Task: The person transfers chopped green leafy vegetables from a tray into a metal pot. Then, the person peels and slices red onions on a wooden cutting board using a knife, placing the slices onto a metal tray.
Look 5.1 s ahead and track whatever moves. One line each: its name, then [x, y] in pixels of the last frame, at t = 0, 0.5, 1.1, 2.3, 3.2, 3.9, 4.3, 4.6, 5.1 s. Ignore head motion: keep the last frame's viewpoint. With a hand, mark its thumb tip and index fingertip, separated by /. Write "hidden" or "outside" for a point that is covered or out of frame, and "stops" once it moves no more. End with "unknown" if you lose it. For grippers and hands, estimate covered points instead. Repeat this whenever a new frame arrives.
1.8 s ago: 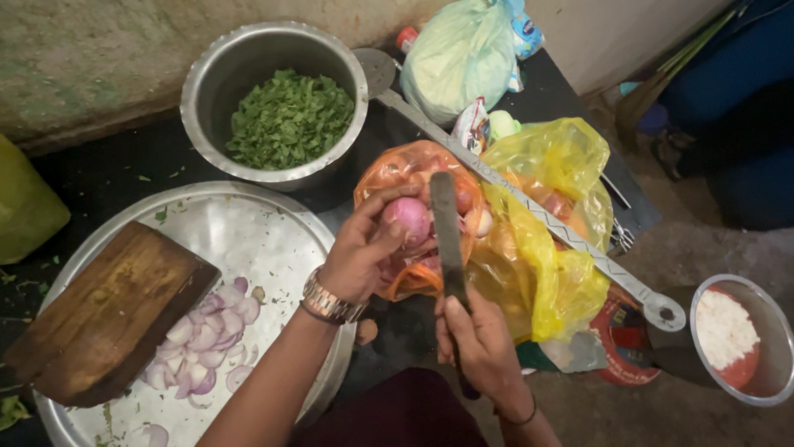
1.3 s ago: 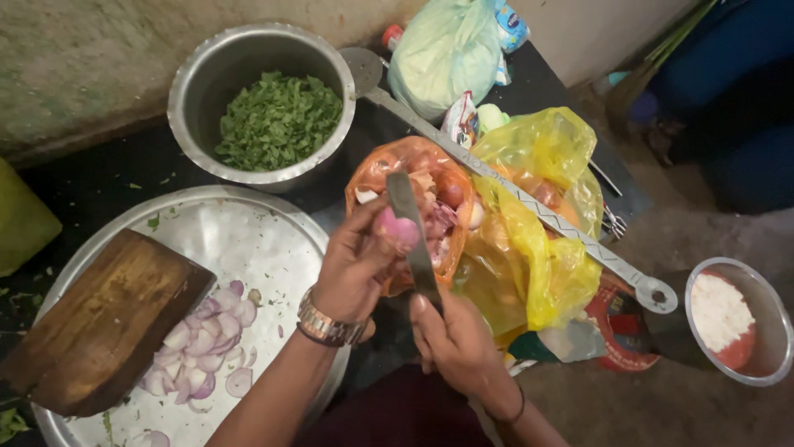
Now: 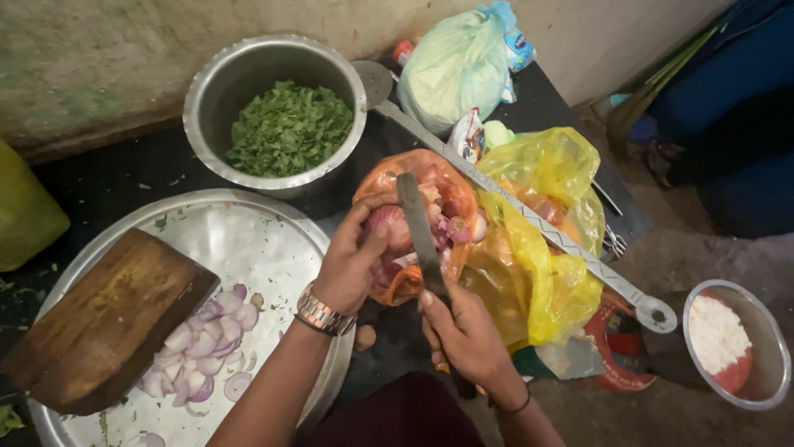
long kitchen knife with dark handle: [431, 273] [414, 259] [432, 240] [457, 258] [468, 224] [449, 249] [457, 248] [468, 236] [450, 246]
red onion: [388, 230] [406, 243] [396, 212] [404, 232] [409, 252] [404, 259] [407, 260] [403, 259] [400, 260]
left hand: [390, 220]/[401, 203] [406, 241]/[408, 214] [421, 245]/[390, 179] [397, 254]/[400, 201] [413, 271]/[418, 217] [420, 279]/[417, 235] [423, 282]/[416, 235] [414, 274]/[410, 229] [415, 269]/[418, 233]
right hand: [423, 294]/[416, 303] [411, 297]/[410, 316] [423, 265]/[420, 275] [449, 278]/[460, 293] [446, 226]/[455, 213] [428, 265]/[432, 243] [427, 266]/[433, 243] [437, 257]/[438, 252] [428, 266]/[432, 248]

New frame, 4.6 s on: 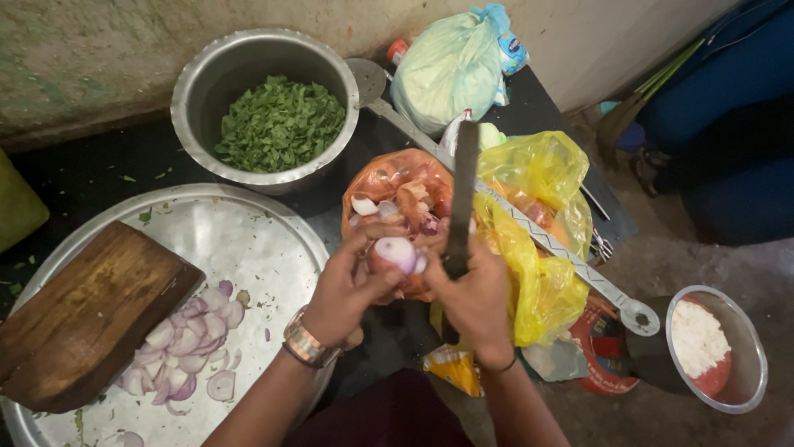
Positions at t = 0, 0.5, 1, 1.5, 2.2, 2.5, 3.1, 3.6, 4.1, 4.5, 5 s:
long kitchen knife with dark handle: [458, 236] [439, 246] [457, 249] [463, 247] [455, 257] [451, 266] [451, 263] [461, 258] [467, 252] [461, 253] [455, 238]
red onion: [392, 258] [389, 259] [389, 266] [398, 272] [394, 275] [390, 273] [386, 269] [392, 278] [387, 265] [395, 269] [377, 256]
left hand: [403, 273]/[399, 227] [404, 268]/[408, 232] [396, 270]/[408, 231] [402, 279]/[415, 239] [413, 296]/[410, 228] [406, 291]/[409, 232] [402, 287]/[404, 229] [408, 302]/[408, 235] [378, 276]/[394, 240] [397, 275]/[402, 258] [382, 260]/[383, 229]
right hand: [426, 257]/[427, 251] [417, 266]/[422, 248] [423, 266]/[423, 255] [427, 261]/[427, 255] [420, 280]/[419, 267] [417, 283]/[419, 268] [423, 275]/[420, 253] [424, 276]/[426, 269] [444, 257]/[437, 264] [417, 276]/[420, 267] [443, 251]/[441, 234]

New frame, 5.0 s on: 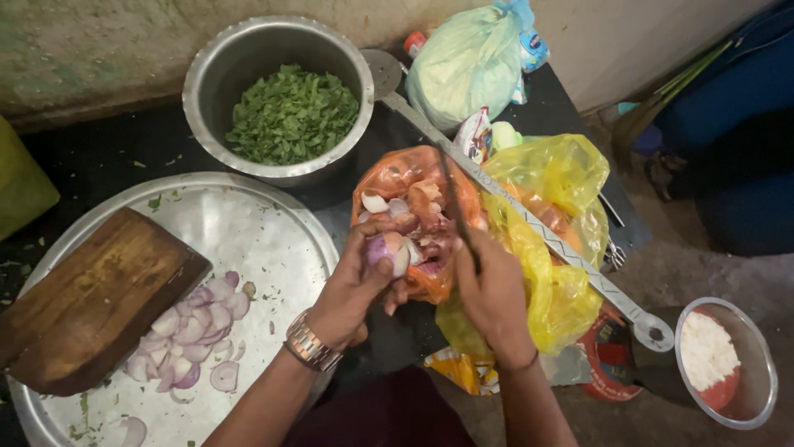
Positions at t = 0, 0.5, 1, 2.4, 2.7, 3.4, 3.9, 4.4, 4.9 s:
long kitchen knife with dark handle: [466, 240] [462, 247] [457, 257] [462, 235] [460, 259] [446, 262] [516, 232] [472, 233] [499, 220]
red onion: [386, 255] [387, 257] [396, 265] [391, 264] [394, 266] [392, 265] [385, 265] [395, 268] [346, 251]
left hand: [392, 259]/[393, 227] [404, 274]/[392, 239] [408, 292]/[406, 242] [406, 292]/[397, 241] [409, 293]/[401, 240] [404, 291]/[393, 239] [388, 292]/[386, 235] [400, 302]/[401, 238] [355, 274]/[347, 224]
right hand: [454, 253]/[452, 235] [418, 282]/[425, 277] [416, 276]/[419, 253] [435, 254]/[447, 234] [417, 277]/[423, 257] [417, 272]/[421, 257] [471, 244]/[472, 244] [431, 246]/[426, 245] [452, 229]/[468, 214]

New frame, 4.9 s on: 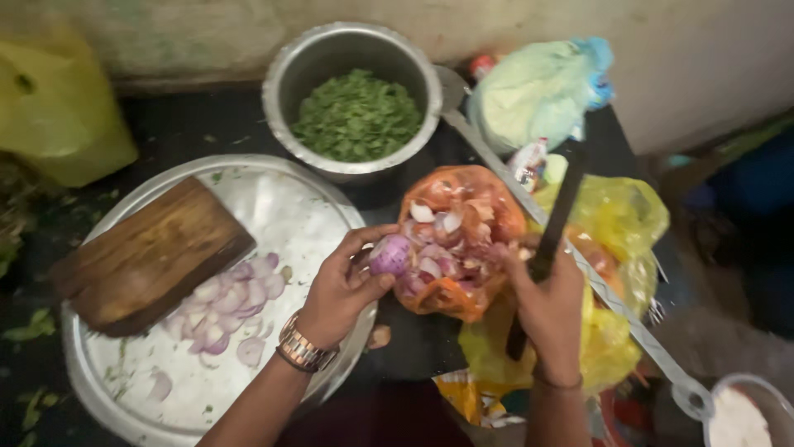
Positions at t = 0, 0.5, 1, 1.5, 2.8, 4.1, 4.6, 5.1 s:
long kitchen knife with dark handle: [546, 252] [484, 266] [492, 277] [555, 223] [215, 290] [208, 305] [204, 300] [196, 298]
red onion: [390, 255] [392, 275] [415, 285] [311, 293] [179, 266] [184, 269] [181, 271] [180, 281]
left hand: [394, 279]/[394, 229] [398, 302]/[390, 248] [422, 314]/[413, 259] [329, 309]/[304, 269] [196, 282]/[157, 250] [164, 279]/[165, 266] [179, 288]/[165, 287] [160, 278]/[162, 277]
right hand: [496, 252]/[514, 240] [440, 287]/[443, 287] [446, 305]/[449, 299] [502, 241]/[523, 242] [209, 316]/[224, 302] [236, 334]/[244, 317] [218, 335]/[227, 311] [212, 339]/[227, 312]

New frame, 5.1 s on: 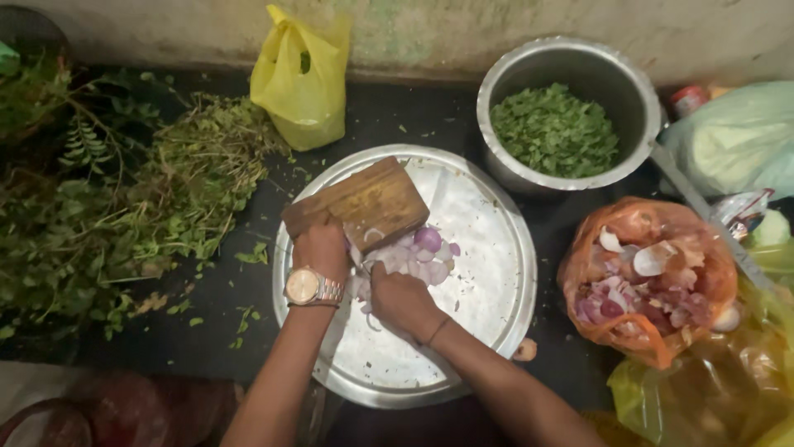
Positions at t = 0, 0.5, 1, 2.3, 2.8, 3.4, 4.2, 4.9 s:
long kitchen knife with dark handle: [361, 263] [354, 260] [354, 262] [450, 272] [501, 272] [369, 274] [369, 269] [366, 268]
peeled red onion half: [428, 238] [428, 238] [428, 238] [428, 238] [394, 235] [354, 230] stops
left hand: [334, 238]/[335, 237] [334, 239]/[335, 234] [336, 241]/[335, 230] [379, 246]/[393, 224] [438, 248]/[442, 232] [341, 235]/[342, 227] [342, 240]/[344, 236] [343, 243]/[339, 230]
right hand: [367, 302]/[382, 282] [367, 299]/[379, 283] [363, 292]/[374, 278] [443, 294]/[452, 284] [486, 305]/[490, 303] [375, 296]/[386, 284] [377, 298]/[388, 277] [368, 292]/[381, 279]

